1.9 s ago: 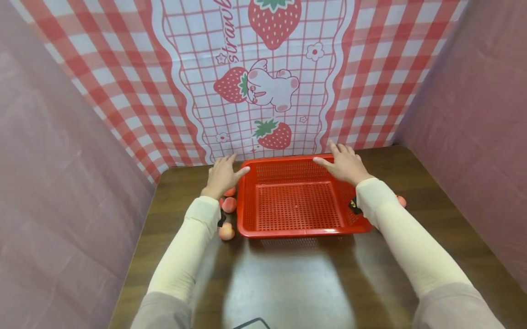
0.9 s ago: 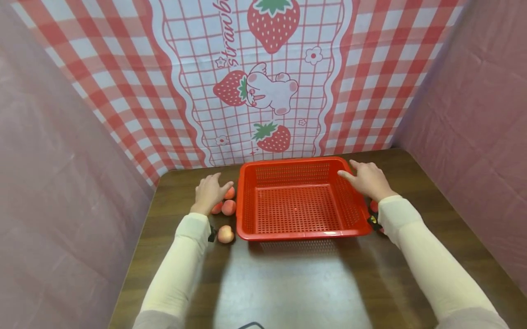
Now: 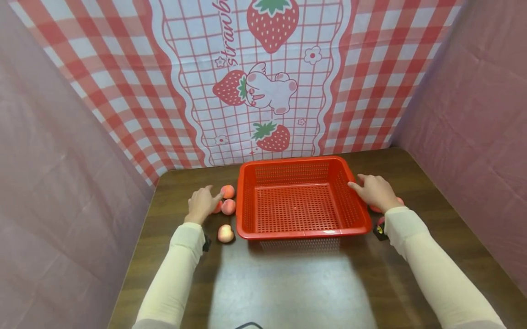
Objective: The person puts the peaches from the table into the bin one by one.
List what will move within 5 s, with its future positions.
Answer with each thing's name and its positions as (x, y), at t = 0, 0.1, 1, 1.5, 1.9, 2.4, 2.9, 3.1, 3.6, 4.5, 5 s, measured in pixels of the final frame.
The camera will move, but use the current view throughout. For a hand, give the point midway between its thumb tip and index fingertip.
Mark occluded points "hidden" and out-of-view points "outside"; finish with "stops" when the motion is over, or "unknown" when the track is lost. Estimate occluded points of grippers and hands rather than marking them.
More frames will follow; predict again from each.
orange-pink peach: (217, 207) (217, 207) (217, 207) (216, 206) (216, 206) (212, 204) (209, 195) (210, 192) (212, 186) (219, 174) (227, 167)
left hand: (224, 189) (223, 190) (220, 201) (220, 202) (220, 203) (217, 201) (214, 193) (215, 189) (216, 183) (225, 172) (232, 166)
right hand: (357, 181) (357, 182) (359, 196) stops

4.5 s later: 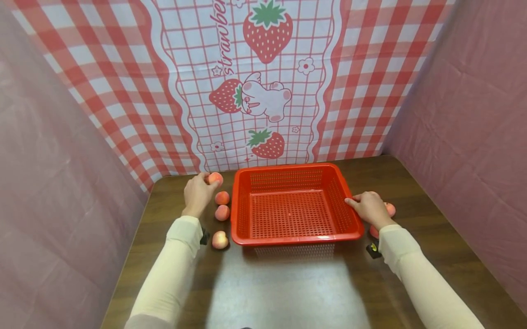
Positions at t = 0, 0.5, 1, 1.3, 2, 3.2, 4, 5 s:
orange-pink peach: (215, 179) (223, 173) (233, 169) (240, 168) (256, 174) (263, 196) stops
left hand: (220, 178) (228, 171) (238, 167) (245, 167) (260, 172) (266, 195) (266, 196) (267, 186)

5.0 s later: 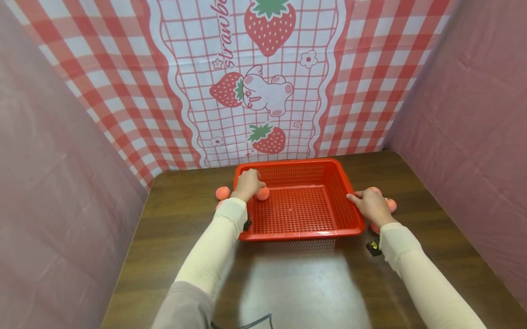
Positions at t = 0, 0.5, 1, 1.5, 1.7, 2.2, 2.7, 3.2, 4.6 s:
left hand: (268, 182) (262, 173) (254, 168) (245, 168) (241, 169) (235, 175) (232, 180) (230, 184) (230, 193)

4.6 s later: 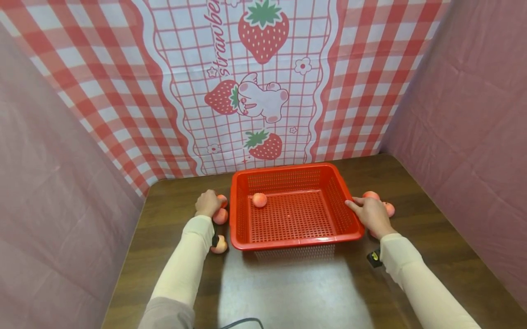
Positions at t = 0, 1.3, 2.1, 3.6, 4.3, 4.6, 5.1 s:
orange-pink peach: (221, 201) (217, 194) (221, 185) (236, 168) (257, 170) (262, 173) (266, 178)
left hand: (227, 199) (223, 189) (226, 181) (243, 166) (263, 167) (268, 170) (273, 175)

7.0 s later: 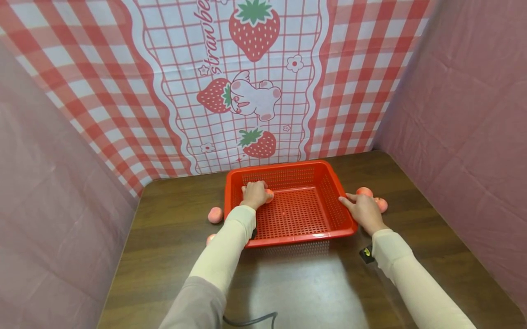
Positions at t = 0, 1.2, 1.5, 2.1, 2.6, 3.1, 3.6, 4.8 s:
left hand: (275, 191) (272, 185) (270, 183) (264, 176) (255, 171) (240, 168) (226, 174) (221, 202)

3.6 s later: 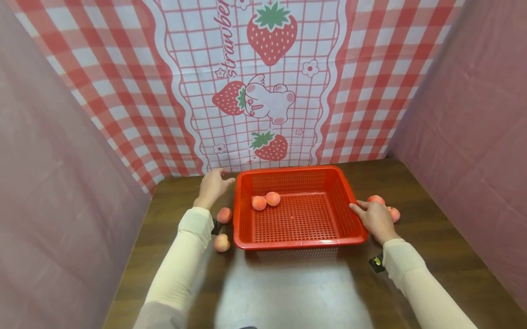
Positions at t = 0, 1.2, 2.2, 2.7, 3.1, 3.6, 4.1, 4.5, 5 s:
pink peach: (224, 215) (224, 215) (225, 215) (226, 215) (224, 210) (223, 200) (223, 189) (228, 179) (240, 172)
left hand: (237, 175) (231, 203) (230, 212) (232, 212) (230, 207) (229, 197) (229, 185) (234, 176) (245, 168)

